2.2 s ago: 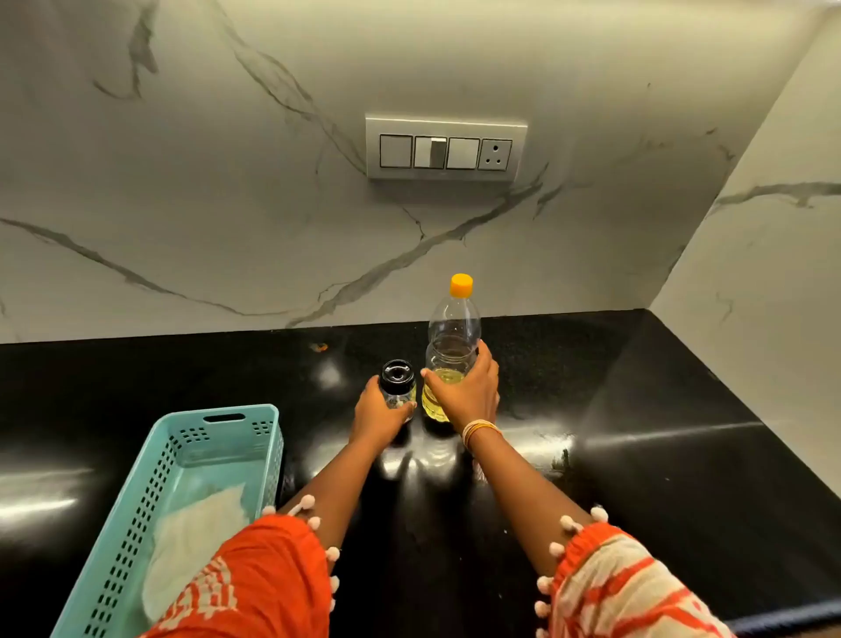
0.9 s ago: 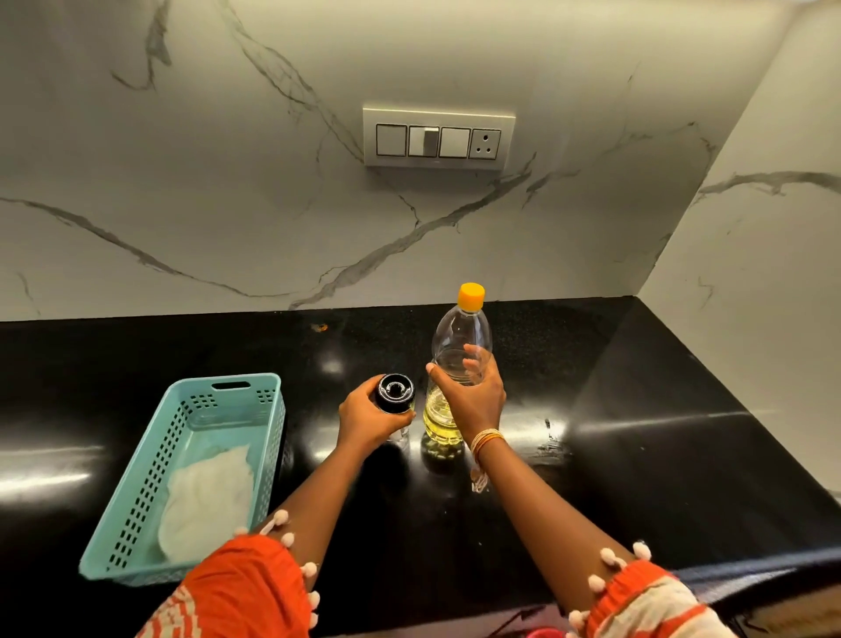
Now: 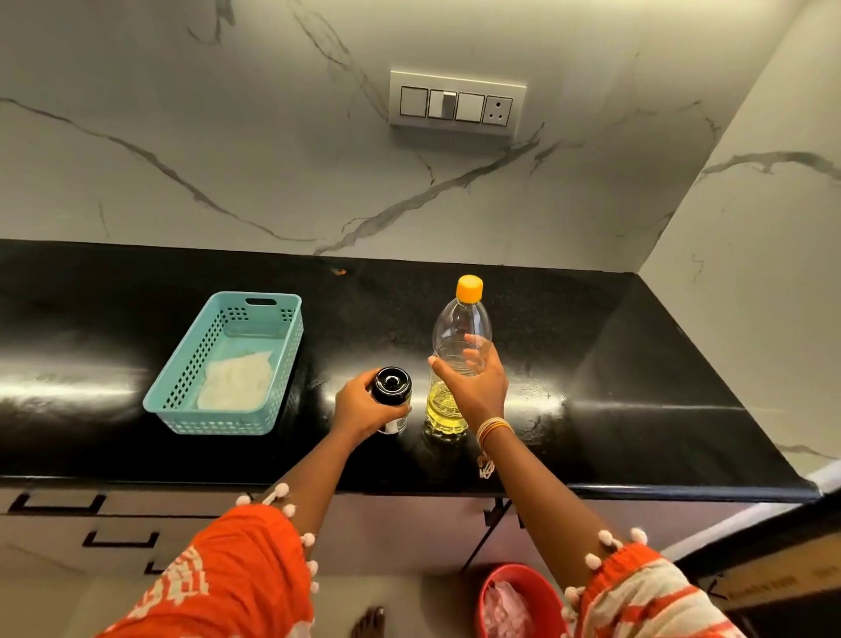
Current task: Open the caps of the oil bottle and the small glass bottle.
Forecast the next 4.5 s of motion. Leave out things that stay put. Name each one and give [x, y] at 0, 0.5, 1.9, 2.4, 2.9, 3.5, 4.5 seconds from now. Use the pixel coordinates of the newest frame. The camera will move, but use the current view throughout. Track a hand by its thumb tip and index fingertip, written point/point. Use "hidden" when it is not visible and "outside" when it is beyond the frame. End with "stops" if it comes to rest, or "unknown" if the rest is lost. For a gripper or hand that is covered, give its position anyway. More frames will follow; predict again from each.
left hand: [411, 411]/[390, 377] [413, 409]/[385, 371] [490, 324]/[475, 301] [494, 324]/[478, 306] stops
right hand: [432, 358]/[464, 337] [426, 368]/[463, 344] [464, 293]/[475, 290] [470, 300]/[465, 282] [461, 302]/[465, 272] [463, 298]/[474, 270] [463, 299]/[479, 258]

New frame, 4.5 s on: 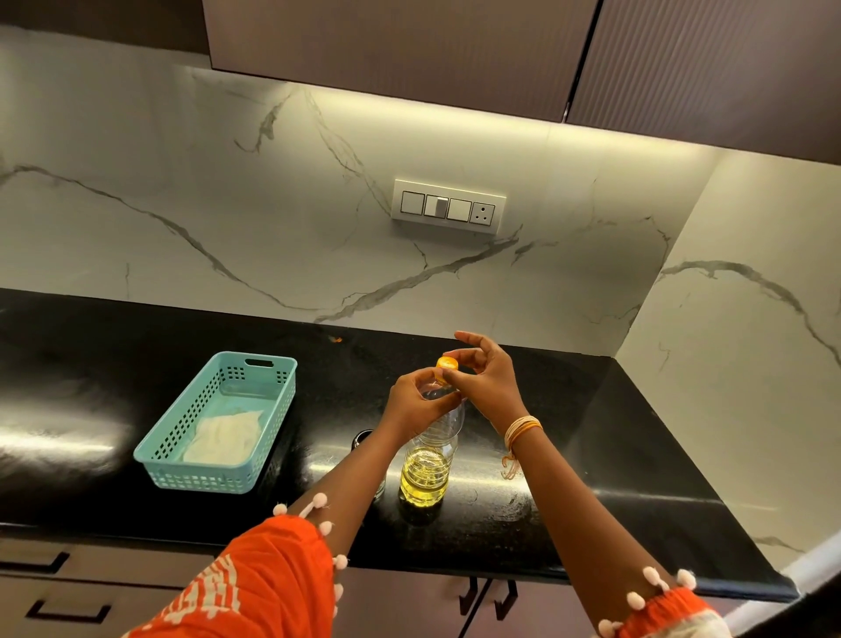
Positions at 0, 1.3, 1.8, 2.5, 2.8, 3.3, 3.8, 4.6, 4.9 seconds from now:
small glass bottle: [373, 474] [373, 474] [373, 474] [369, 475] [367, 475] [362, 473] [356, 467] [357, 471] [372, 474]
yellow bottle cap: [447, 364] [492, 498] stops
black bottle stopper cap: [363, 439] [363, 439] [363, 439] [363, 439] [363, 439] [362, 446] [362, 443] [376, 443] [414, 486]
left hand: [462, 394]/[457, 375] [453, 433]/[433, 383] [446, 449]/[413, 392] [375, 466]/[369, 448] [361, 479]/[345, 448] [383, 467]/[363, 439] [378, 463]/[368, 438] [363, 477]/[359, 461] [403, 500]/[406, 510]
right hand: [439, 369]/[456, 335] [499, 495]/[494, 494] [502, 498]/[495, 501] [436, 495]/[432, 507] [393, 474]/[389, 477] [368, 437]/[368, 434] [374, 439]/[376, 438] [393, 447]/[387, 447] [422, 496]/[417, 495]

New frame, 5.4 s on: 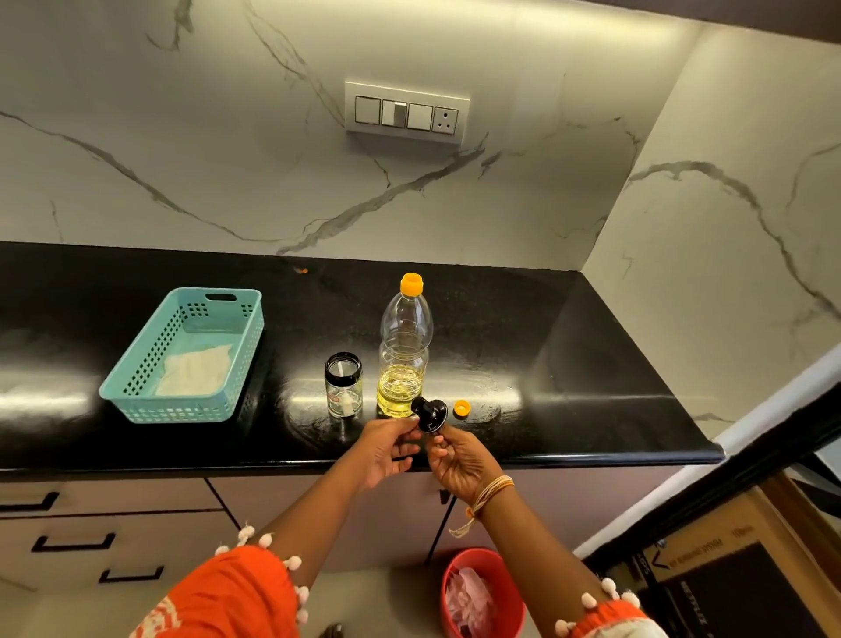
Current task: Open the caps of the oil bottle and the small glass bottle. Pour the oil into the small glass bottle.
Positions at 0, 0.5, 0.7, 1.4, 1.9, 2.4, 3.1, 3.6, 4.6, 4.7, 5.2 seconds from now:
clear plastic oil bottle: [403, 350] [403, 350] [403, 350] [403, 350] [403, 350] [403, 350] [400, 344] [389, 325] [423, 326] [423, 325] [426, 316]
black bottle stopper cap: [430, 413] [442, 422] [444, 422] [447, 426] hidden hidden hidden [438, 422] stops
left hand: [419, 422]/[419, 429] [429, 424]/[428, 431] [428, 418]/[427, 425] [398, 413]/[395, 418] [347, 407]/[344, 418] [375, 333]/[363, 315] [370, 371]/[349, 348] [367, 375]/[354, 356] stops
right hand: [433, 425]/[422, 422] [457, 421]/[452, 426] [454, 423]/[450, 426] [466, 420]/[459, 429] [415, 389]/[407, 397] [402, 315]/[421, 303] [375, 339]/[410, 320] [373, 345]/[382, 303] [418, 354]/[399, 311] [418, 353]/[399, 311] [419, 334]/[395, 308]

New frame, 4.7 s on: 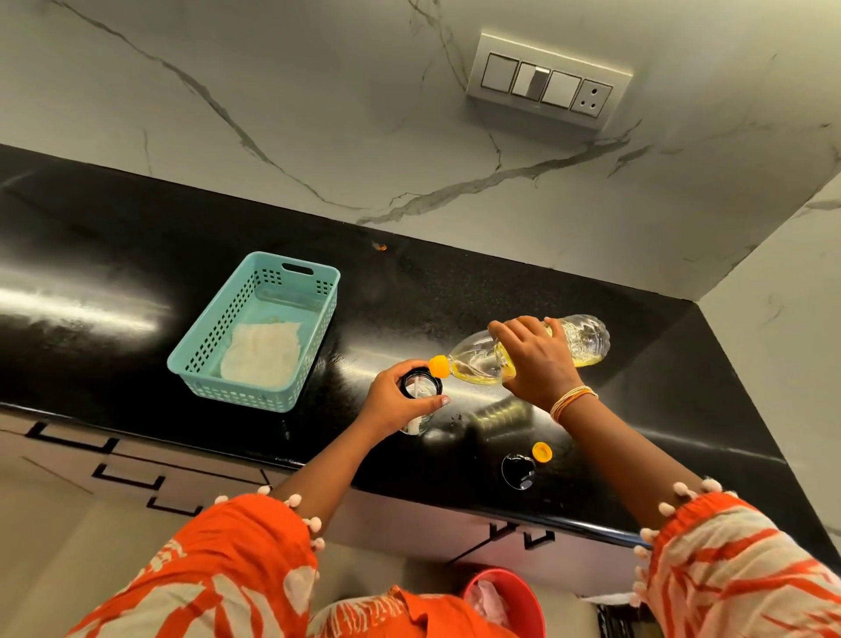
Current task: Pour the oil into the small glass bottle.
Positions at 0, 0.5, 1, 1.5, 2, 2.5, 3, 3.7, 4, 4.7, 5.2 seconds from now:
clear plastic oil bottle: [520, 351] [525, 342] [520, 334] [522, 327] [519, 321] [518, 320] [517, 317] [519, 313] [519, 312] [519, 308] [525, 336]
right hand: [509, 383]/[496, 330] [515, 362]/[493, 327] [513, 358]/[486, 323] [517, 358]/[485, 323] [508, 358]/[477, 320] [507, 355]/[475, 319] [504, 352]/[473, 315] [507, 348]/[475, 311] [507, 344]/[475, 308] [506, 343]/[475, 305] [508, 362]/[487, 325]

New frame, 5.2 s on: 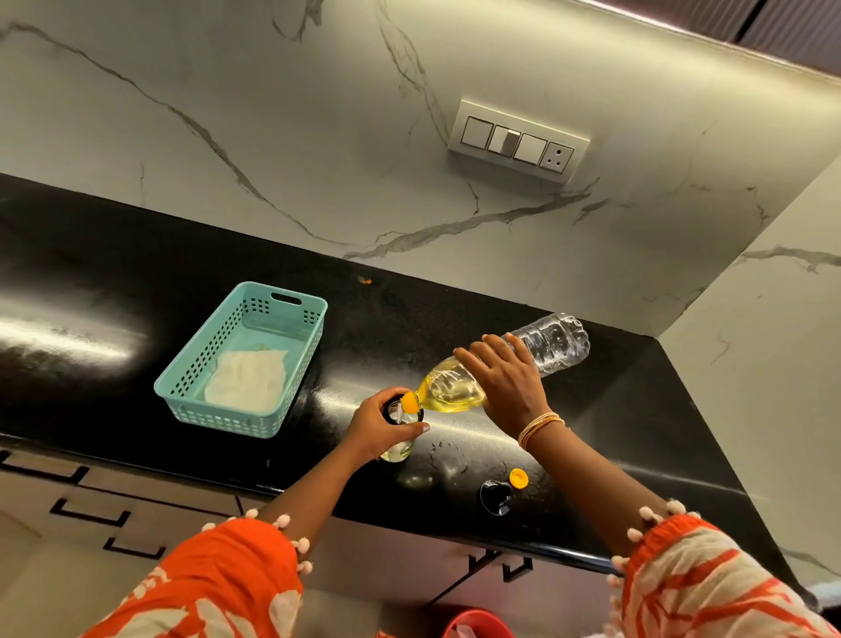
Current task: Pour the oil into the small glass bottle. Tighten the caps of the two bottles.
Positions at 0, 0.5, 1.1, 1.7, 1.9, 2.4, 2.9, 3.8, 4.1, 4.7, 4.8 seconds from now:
clear plastic oil bottle: [501, 366] [501, 394] [490, 412] [486, 381] [482, 387] [477, 404] stops
black bottle stopper cap: [495, 496] [495, 496] [495, 496] [495, 496] [495, 496] [495, 496] [495, 496] [492, 493] [463, 492] [430, 472] [430, 468]
left hand: [428, 430]/[418, 404] [428, 431]/[418, 403] [428, 430]/[417, 402] [427, 428]/[415, 402] [425, 429]/[414, 403] [425, 429]/[415, 402] [424, 430]/[412, 402] [429, 440]/[413, 395] [431, 445]/[409, 383] [383, 434]/[379, 397] [374, 434]/[373, 400]
right hand: [485, 390]/[465, 354] [485, 413]/[470, 374] [460, 426]/[471, 374] [463, 386]/[492, 349] [458, 390]/[488, 355] [451, 407]/[488, 372] [451, 429]/[494, 385] [493, 486]/[502, 484] [463, 485]/[473, 480] [438, 477]/[418, 451] [439, 471]/[424, 449]

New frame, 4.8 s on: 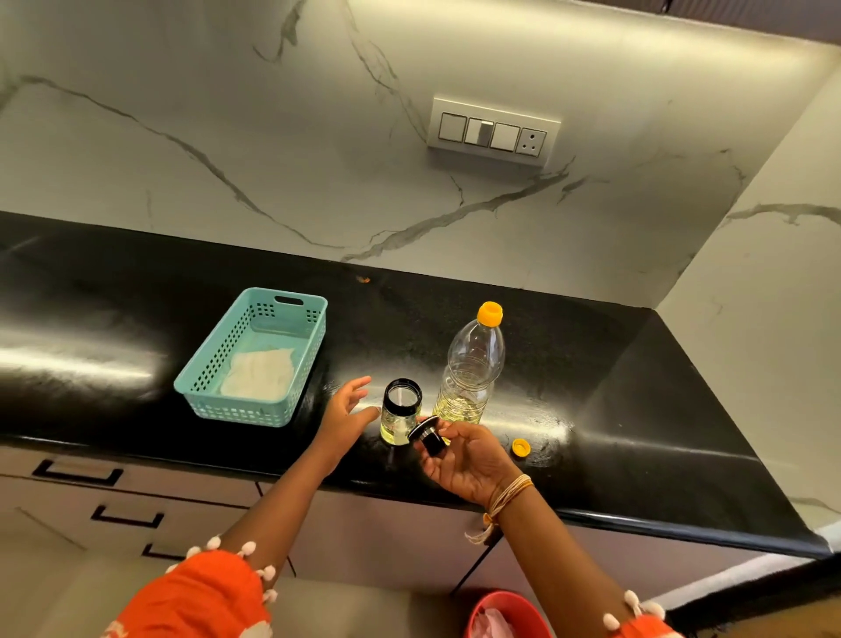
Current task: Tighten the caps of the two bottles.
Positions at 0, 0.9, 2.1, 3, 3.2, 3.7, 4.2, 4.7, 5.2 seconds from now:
yellow bottle cap: [520, 447] [520, 447] [514, 445] [522, 320] [506, 297] [493, 308] stops
black bottle stopper cap: [428, 435] [397, 389] [403, 395] hidden hidden hidden hidden hidden hidden
left hand: [377, 413]/[374, 382] [390, 412]/[390, 385] [447, 424]/[445, 417] [499, 325]/[490, 301] [504, 325]/[498, 307] [499, 331]/[500, 316] [496, 332]/[497, 319] [497, 325]/[497, 316] [494, 328]/[492, 314]
right hand: [437, 438]/[423, 422] [410, 406]/[406, 391] [509, 449]/[512, 427] [515, 318]/[520, 306] [499, 303]/[509, 289] [489, 315]/[482, 299] [475, 303]/[497, 299] [481, 306]/[486, 298] [479, 306]/[491, 295]

